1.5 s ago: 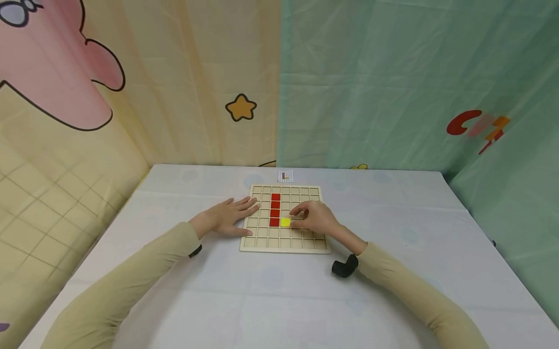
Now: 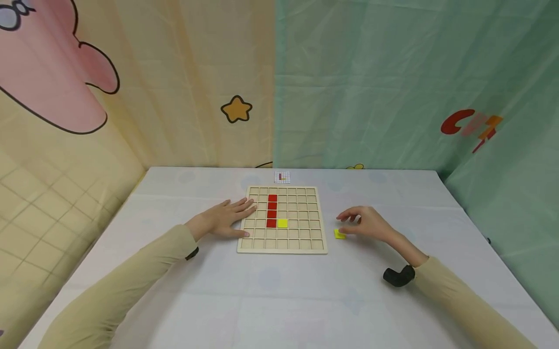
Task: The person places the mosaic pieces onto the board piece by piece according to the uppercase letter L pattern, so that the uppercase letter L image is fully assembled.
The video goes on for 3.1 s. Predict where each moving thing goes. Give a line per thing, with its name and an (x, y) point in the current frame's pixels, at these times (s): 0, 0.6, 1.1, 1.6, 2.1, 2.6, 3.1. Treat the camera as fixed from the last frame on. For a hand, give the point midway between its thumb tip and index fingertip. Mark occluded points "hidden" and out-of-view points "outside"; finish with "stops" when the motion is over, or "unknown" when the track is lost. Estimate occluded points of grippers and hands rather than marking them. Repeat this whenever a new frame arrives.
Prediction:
yellow square mosaic tile: (340, 234) (339, 234) (339, 234) (339, 233) (334, 228) (322, 220) hidden
right hand: (337, 227) (340, 236) (340, 236) (340, 237) (335, 231) (322, 222) unknown

